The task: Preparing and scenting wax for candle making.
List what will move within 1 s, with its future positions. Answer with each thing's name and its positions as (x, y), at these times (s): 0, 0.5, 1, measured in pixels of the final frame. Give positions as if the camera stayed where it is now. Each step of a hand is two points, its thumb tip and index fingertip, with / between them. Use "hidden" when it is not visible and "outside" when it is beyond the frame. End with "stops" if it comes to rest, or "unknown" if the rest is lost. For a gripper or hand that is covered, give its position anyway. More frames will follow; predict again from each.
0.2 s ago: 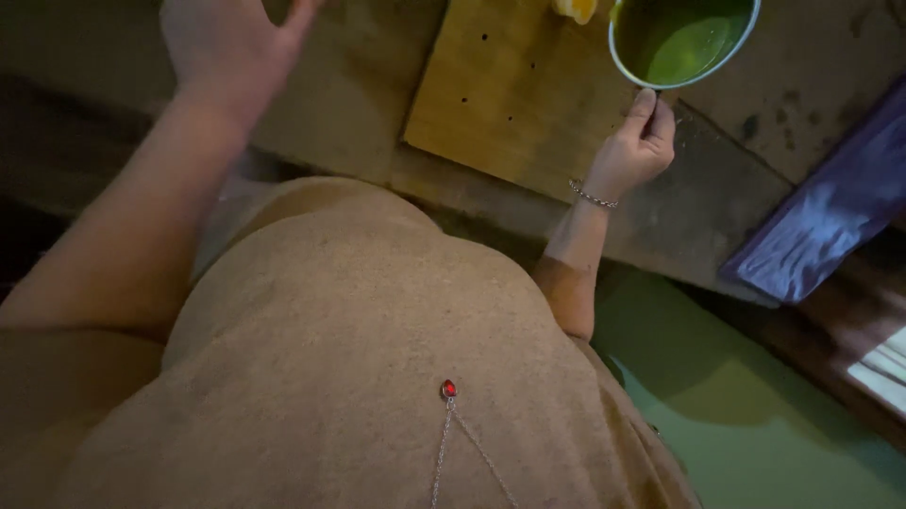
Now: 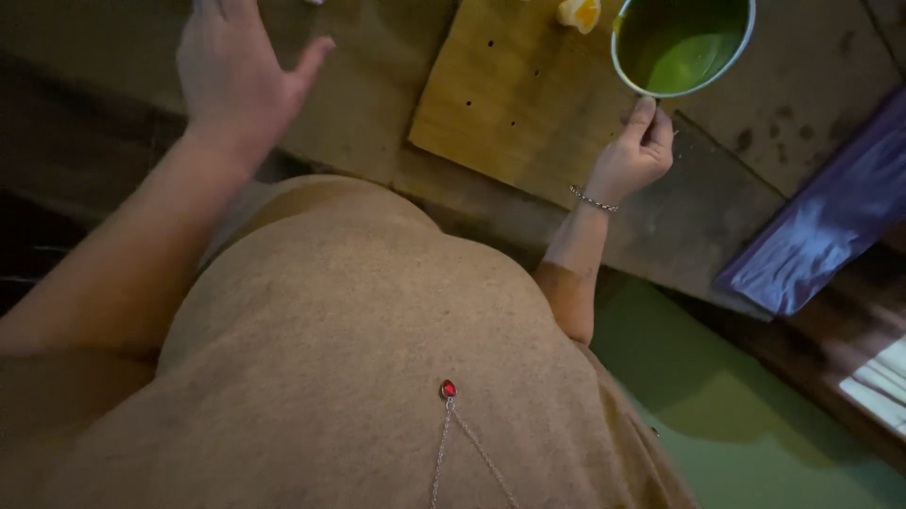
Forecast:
left hand: (310, 54)/outside (320, 102)/(274, 60) (335, 107)/(286, 60)

